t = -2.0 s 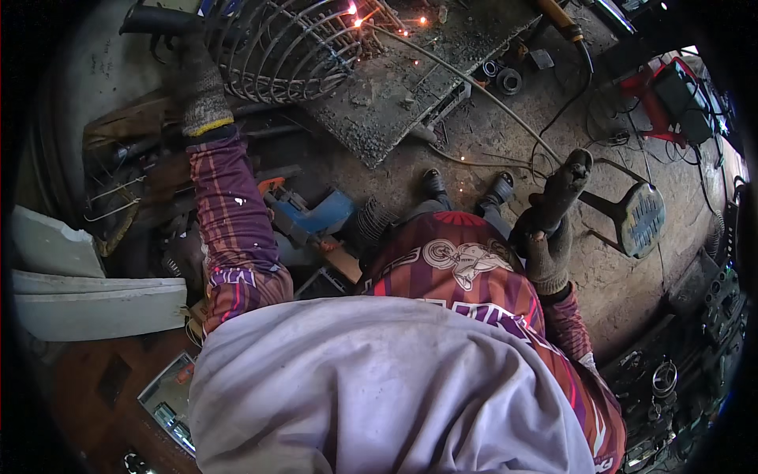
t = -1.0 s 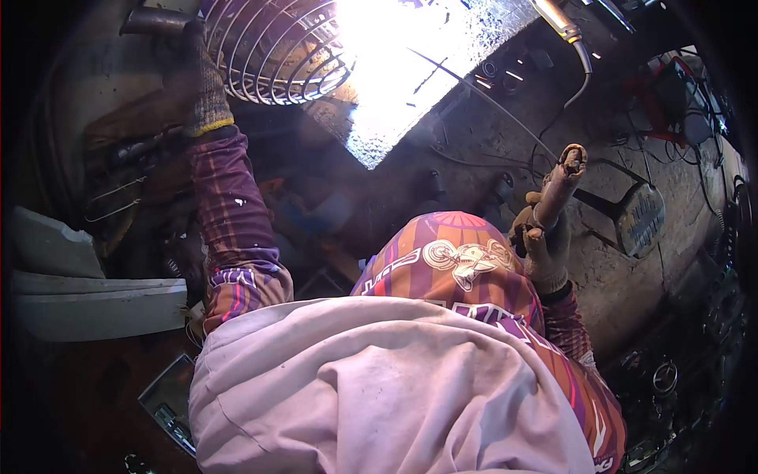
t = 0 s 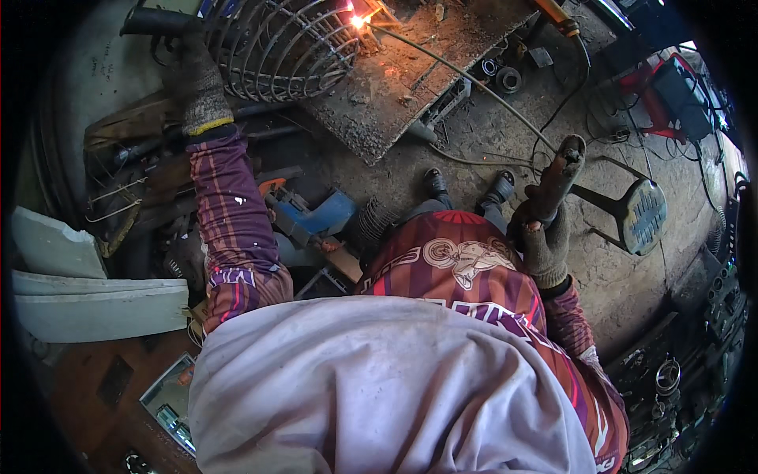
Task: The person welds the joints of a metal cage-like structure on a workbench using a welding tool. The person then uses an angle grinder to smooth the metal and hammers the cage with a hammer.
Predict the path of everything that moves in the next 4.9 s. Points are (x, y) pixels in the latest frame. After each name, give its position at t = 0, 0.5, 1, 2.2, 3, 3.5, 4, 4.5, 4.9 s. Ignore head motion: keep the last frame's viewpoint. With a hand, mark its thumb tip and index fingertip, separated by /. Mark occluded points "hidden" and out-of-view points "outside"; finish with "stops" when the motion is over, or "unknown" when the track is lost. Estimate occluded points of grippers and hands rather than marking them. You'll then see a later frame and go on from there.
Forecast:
wire cage basket: (284, 47) (268, 54) hidden (276, 52) stops
left hand: (200, 25)/(194, 29) (189, 29)/(193, 33) (193, 39)/(187, 39) (174, 40)/(161, 32) (193, 35)/(187, 21) (193, 26)/(192, 36) (204, 26)/(188, 36) (208, 40)/(182, 42) (200, 39)/(176, 40)
right hand: (530, 223)/(528, 190) (529, 220)/(527, 190) (533, 221)/(529, 188) (528, 218)/(524, 186) (535, 221)/(531, 187) (530, 221)/(528, 191) (529, 221)/(525, 191) (529, 218)/(527, 188) (542, 208)/(526, 187)

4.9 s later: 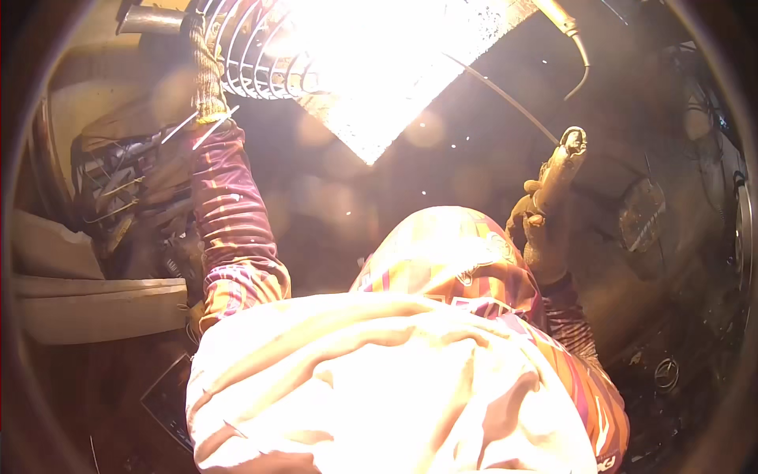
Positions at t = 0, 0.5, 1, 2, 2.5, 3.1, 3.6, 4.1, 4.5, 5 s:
welding electrode holder with rod: (560, 172) (555, 172) (549, 169) (552, 164) (553, 160) (545, 162) (542, 160) (546, 162) (549, 163) (543, 164)
left hand: (202, 35)/(177, 35) (199, 29)/(178, 25) (209, 31)/(195, 29) (203, 28)/(187, 21) (205, 24)/(188, 27) (202, 9)/(199, 38) unknown
right hand: (542, 206)/(526, 185) (529, 216)/(529, 185) (522, 215)/(523, 189) (520, 218)/(526, 196) (525, 204)/(524, 176) (519, 208)/(518, 180) stops

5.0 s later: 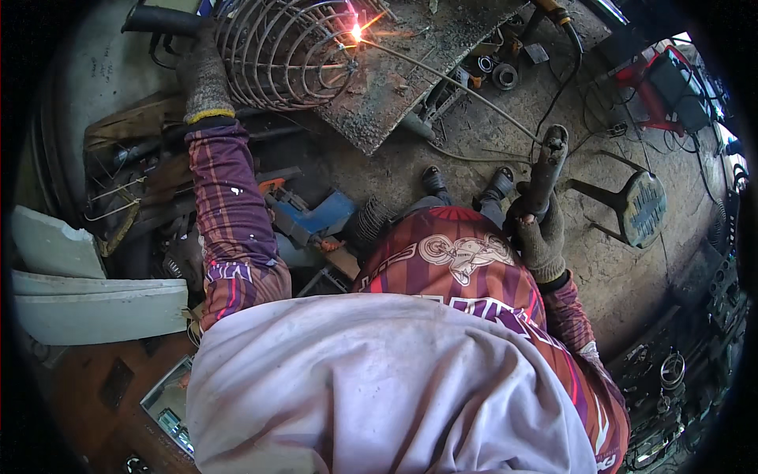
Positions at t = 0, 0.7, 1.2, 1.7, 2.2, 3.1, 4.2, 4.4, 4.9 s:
left hand: (216, 27)/(200, 38) (220, 22)/(208, 42) (222, 29)/(203, 43) (221, 27)/(201, 39) (233, 29)/(205, 30) (211, 33)/(197, 46) unknown

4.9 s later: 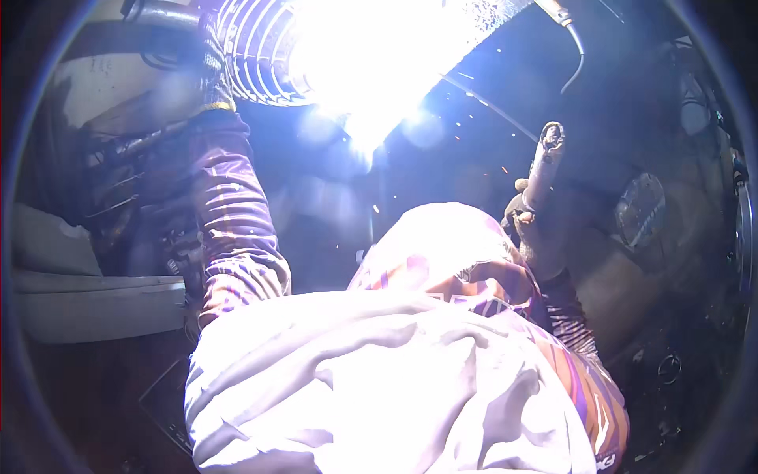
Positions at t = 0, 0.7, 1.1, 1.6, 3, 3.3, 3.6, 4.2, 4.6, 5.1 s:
wire cage basket: hidden hidden (289, 45) (292, 44) (281, 41) (291, 35) (284, 53) (310, 49) (312, 20) (300, 29)
welding electrode holder with rod: (544, 167) (547, 163) (549, 161) (579, 169) hidden hidden hidden hidden hidden hidden
right hand: (531, 206)/(522, 180) (514, 212)/(525, 184) (524, 208)/(524, 183) (544, 205)/(543, 174) (718, 123)/(707, 108) unknown

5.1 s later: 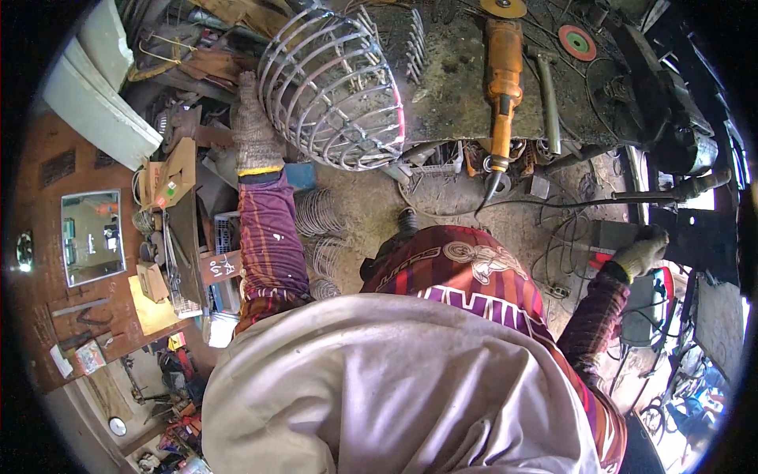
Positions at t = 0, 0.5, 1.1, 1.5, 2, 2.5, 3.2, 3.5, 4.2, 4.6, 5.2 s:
wire cage basket: (332, 90) (305, 89) (300, 103) (312, 118) (331, 141) (331, 149) (339, 155) (339, 156) (332, 156) (344, 153) (344, 151)
orange angle grinder: (503, 77) (503, 77) (503, 77) (503, 77) (503, 77) (503, 77) (503, 77) (495, 71) (465, 67) (474, 68) (474, 68)
left hand: (245, 77)/(265, 70) (229, 70)/(247, 65) (238, 72)/(251, 78) (251, 96)/(262, 104) (276, 152)/(268, 138) (274, 131)/(290, 126) (281, 148)/(289, 143) (280, 153)/(290, 145) (283, 144)/(294, 140) (288, 140)/(301, 143) (287, 138)/(296, 142)
right hand: (658, 232)/(661, 229) (576, 150)/(598, 143) (550, 126)/(571, 114) (543, 118)/(563, 114) (543, 116)/(566, 111) (568, 95)/(581, 90) (518, 36)/(530, 29) (478, 60)/(520, 41) (464, 52)/(490, 41) (503, 35)/(510, 32) (495, 31)/(495, 25)

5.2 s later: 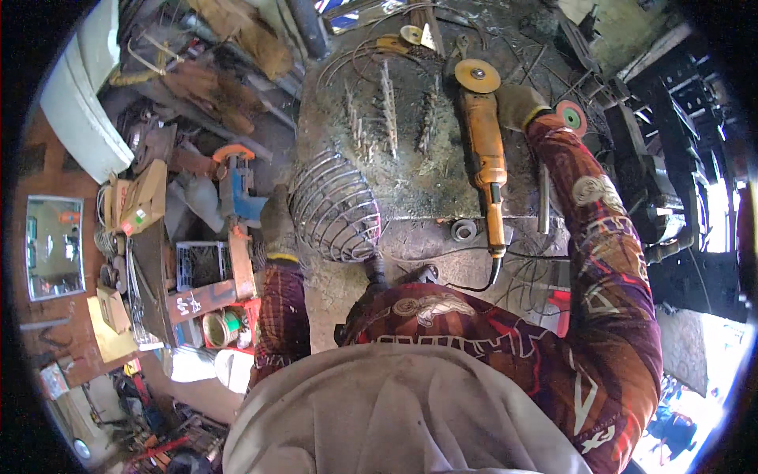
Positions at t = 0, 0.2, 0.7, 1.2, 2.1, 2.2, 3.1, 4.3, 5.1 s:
wire cage basket: (335, 207) (332, 209) (335, 205) (338, 202) (317, 189) (325, 192) (324, 200) (326, 203) (332, 203)
pointed chipping hammer: hidden hidden (543, 44) (605, 120) (445, 260) (435, 269) (378, 232) (386, 240) (387, 250)
left hand: (279, 188)/(285, 191) (278, 188)/(286, 195) (284, 183)/(287, 187) (285, 180)/(290, 189) (300, 139)/(296, 143) (308, 141)/(300, 141) (317, 141)/(310, 142) (316, 142)/(311, 148) (317, 148)/(310, 155)
right hand: (499, 103)/(499, 96) (507, 109)/(501, 99) (524, 58)/(528, 48) (603, 126)/(595, 113) (421, 260)/(439, 233) (399, 280)/(409, 265) (370, 263)/(381, 249) (368, 262)/(379, 251) (365, 267)/(378, 258)

